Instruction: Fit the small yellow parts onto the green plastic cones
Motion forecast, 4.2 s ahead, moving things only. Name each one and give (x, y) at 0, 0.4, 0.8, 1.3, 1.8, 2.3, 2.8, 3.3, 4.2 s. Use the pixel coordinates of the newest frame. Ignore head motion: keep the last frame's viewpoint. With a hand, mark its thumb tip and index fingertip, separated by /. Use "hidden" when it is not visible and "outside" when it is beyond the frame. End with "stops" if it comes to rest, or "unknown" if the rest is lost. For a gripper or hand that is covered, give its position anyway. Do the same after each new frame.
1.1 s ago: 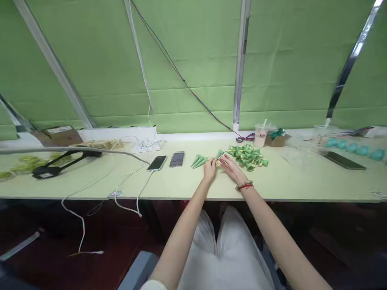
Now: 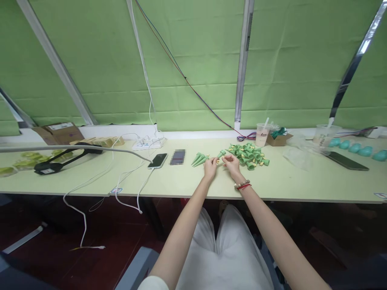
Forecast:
green plastic cone: (220, 155) (219, 154) (220, 153) (206, 154) (206, 156) (206, 158) (208, 161) (205, 158) (207, 162)
small yellow plastic part: (221, 163) (217, 163) (213, 160) (208, 156) (201, 155) (208, 161) stops
left hand: (216, 158)/(220, 160) (215, 158)/(217, 158) (218, 158)/(219, 158) (207, 156)/(208, 162) unknown
right hand: (221, 157)/(225, 158) (221, 156)/(223, 157) (221, 156)/(223, 156) (205, 158)/(210, 159) (202, 155)/(204, 157) (206, 157)/(208, 159) (207, 161)/(213, 166) (207, 161)/(209, 162) (205, 161)/(209, 163)

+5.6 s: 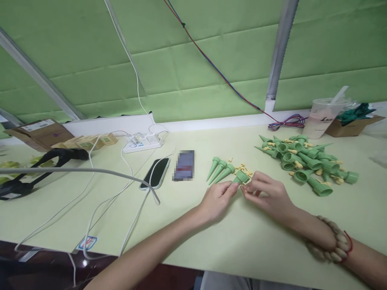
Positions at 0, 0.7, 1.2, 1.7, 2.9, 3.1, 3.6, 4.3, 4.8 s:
left hand: (238, 182)/(227, 198) (238, 181)/(227, 196) (239, 181)/(229, 200) (234, 179)/(231, 194) (233, 180)/(231, 192) (238, 185)/(234, 197) (240, 177)/(237, 195) (236, 176)/(230, 190) (232, 178)/(224, 192)
right hand: (242, 190)/(250, 195) (237, 188)/(244, 190) (248, 185)/(256, 192) (242, 187)/(241, 189) (239, 182)/(238, 193) (239, 193)/(241, 197) (246, 181)/(244, 185) (244, 183)/(240, 185) (242, 184)/(244, 190)

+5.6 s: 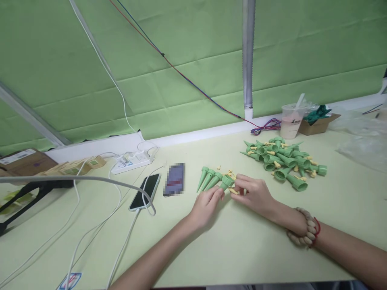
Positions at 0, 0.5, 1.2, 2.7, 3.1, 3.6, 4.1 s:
green plastic cone: (226, 183) (220, 179) (217, 176) (225, 182) (219, 179) (219, 179) (224, 182)
small yellow plastic part: (233, 191) (229, 189) (225, 183) (234, 192) (227, 190) (227, 186) (230, 190)
left hand: (221, 188)/(221, 203) (216, 184)/(218, 198) (214, 182)/(214, 196) (220, 187)/(218, 202) (216, 185)/(216, 199) (216, 185)/(216, 198) (220, 188)/(215, 200)
right hand: (235, 191)/(241, 195) (225, 186)/(225, 193) (226, 188)/(228, 189) (232, 194)/(238, 194) (224, 187)/(222, 199) (225, 188)/(225, 192) (223, 196)/(224, 195)

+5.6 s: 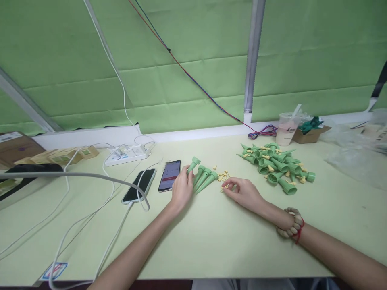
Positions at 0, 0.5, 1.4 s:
left hand: (191, 172)/(192, 168) (185, 185)/(190, 170) (196, 176)/(199, 177)

